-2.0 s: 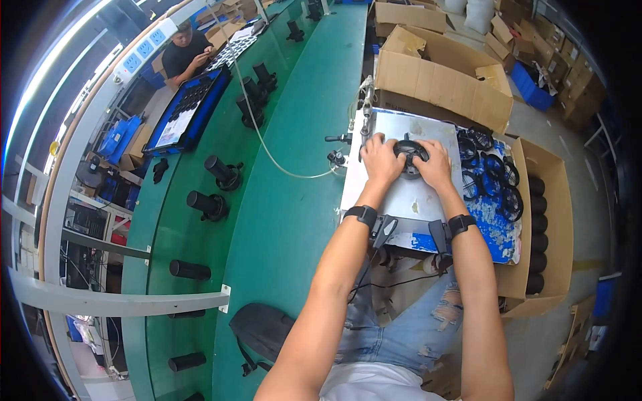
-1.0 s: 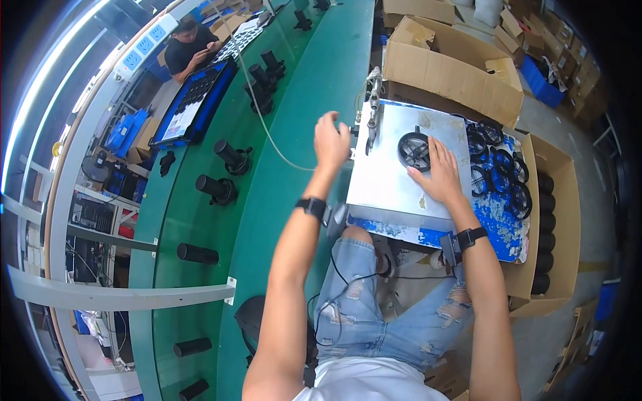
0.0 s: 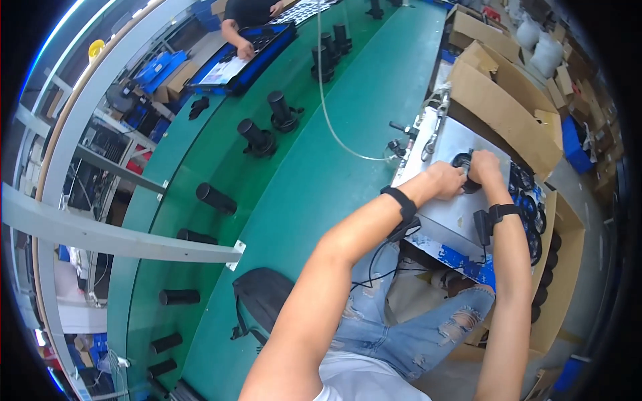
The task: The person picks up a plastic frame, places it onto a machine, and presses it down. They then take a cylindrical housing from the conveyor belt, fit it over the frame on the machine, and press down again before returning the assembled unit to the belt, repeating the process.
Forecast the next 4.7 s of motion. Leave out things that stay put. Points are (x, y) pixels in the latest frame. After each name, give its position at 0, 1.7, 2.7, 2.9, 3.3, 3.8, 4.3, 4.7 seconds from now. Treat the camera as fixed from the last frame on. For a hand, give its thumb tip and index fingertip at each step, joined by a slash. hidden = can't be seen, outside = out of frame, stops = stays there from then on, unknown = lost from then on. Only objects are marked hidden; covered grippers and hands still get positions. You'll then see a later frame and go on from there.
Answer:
black cylindrical housing: (216, 197) (456, 221) (482, 159) (477, 161) (478, 159) (480, 159) stops
left hand: (462, 194)/(458, 182) (413, 218)/(415, 186) (406, 248)/(411, 248) (404, 247)/(409, 248) (404, 248)/(409, 248) (389, 189)/(393, 188) (387, 115)/(383, 112) (398, 125)/(392, 133)
right hand: (475, 170)/(476, 164) (475, 206)/(455, 180) (473, 161)/(480, 144) (465, 158)/(476, 148) (471, 157)/(477, 142) (471, 158)/(480, 146) stops

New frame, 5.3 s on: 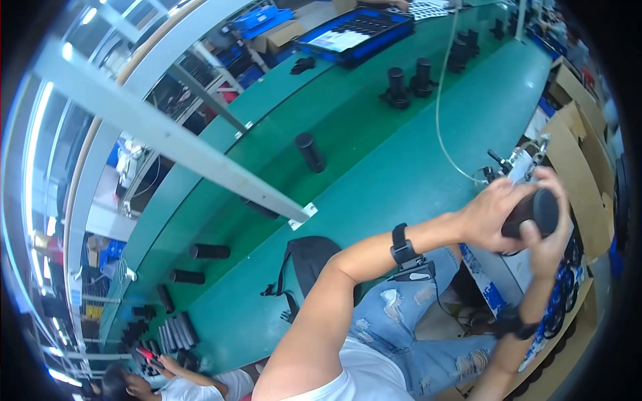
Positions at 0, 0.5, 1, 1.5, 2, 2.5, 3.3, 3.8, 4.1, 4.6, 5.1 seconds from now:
black plastic ring frame: (512, 219) (362, 133) (378, 116) stops
black cylindrical housing: (531, 215) (367, 116) (382, 108) stops
black plastic ring frame: hidden hidden (546, 283) (541, 305) (509, 293) (530, 261) (537, 223) (540, 226) (538, 231) (544, 224) (543, 217)
left hand: (514, 236)/(527, 183) (372, 114)/(353, 107) (410, 153)/(413, 124) (504, 276)/(513, 251) (509, 274)/(503, 273) (520, 261)/(530, 237) (535, 210)/(541, 197) (495, 138)/(488, 142) (502, 136)/(492, 129) (532, 240)/(533, 233) (533, 244)/(528, 232)
right hand: (530, 223)/(547, 178) (536, 332)/(540, 327) (535, 296)/(543, 290) (528, 329)/(535, 328) (501, 298)/(510, 286) (524, 265)/(531, 262) (524, 233)/(552, 221) (526, 239)/(555, 221) (526, 240)/(551, 221) (548, 227)/(557, 217) (549, 223)/(556, 211)

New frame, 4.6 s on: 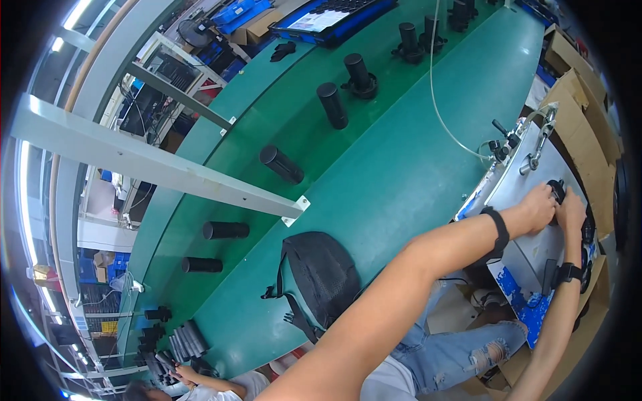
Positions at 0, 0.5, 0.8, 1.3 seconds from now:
black cylindrical housing: (332, 105) (332, 105) (332, 105) (344, 126)
left hand: (543, 217)/(543, 209) (544, 221)/(538, 208) (456, 117)/(453, 105) (378, 101)/(368, 92)
right hand: (558, 201)/(567, 190) (558, 196)/(564, 183) (572, 233)/(570, 232) (576, 227)/(576, 223)

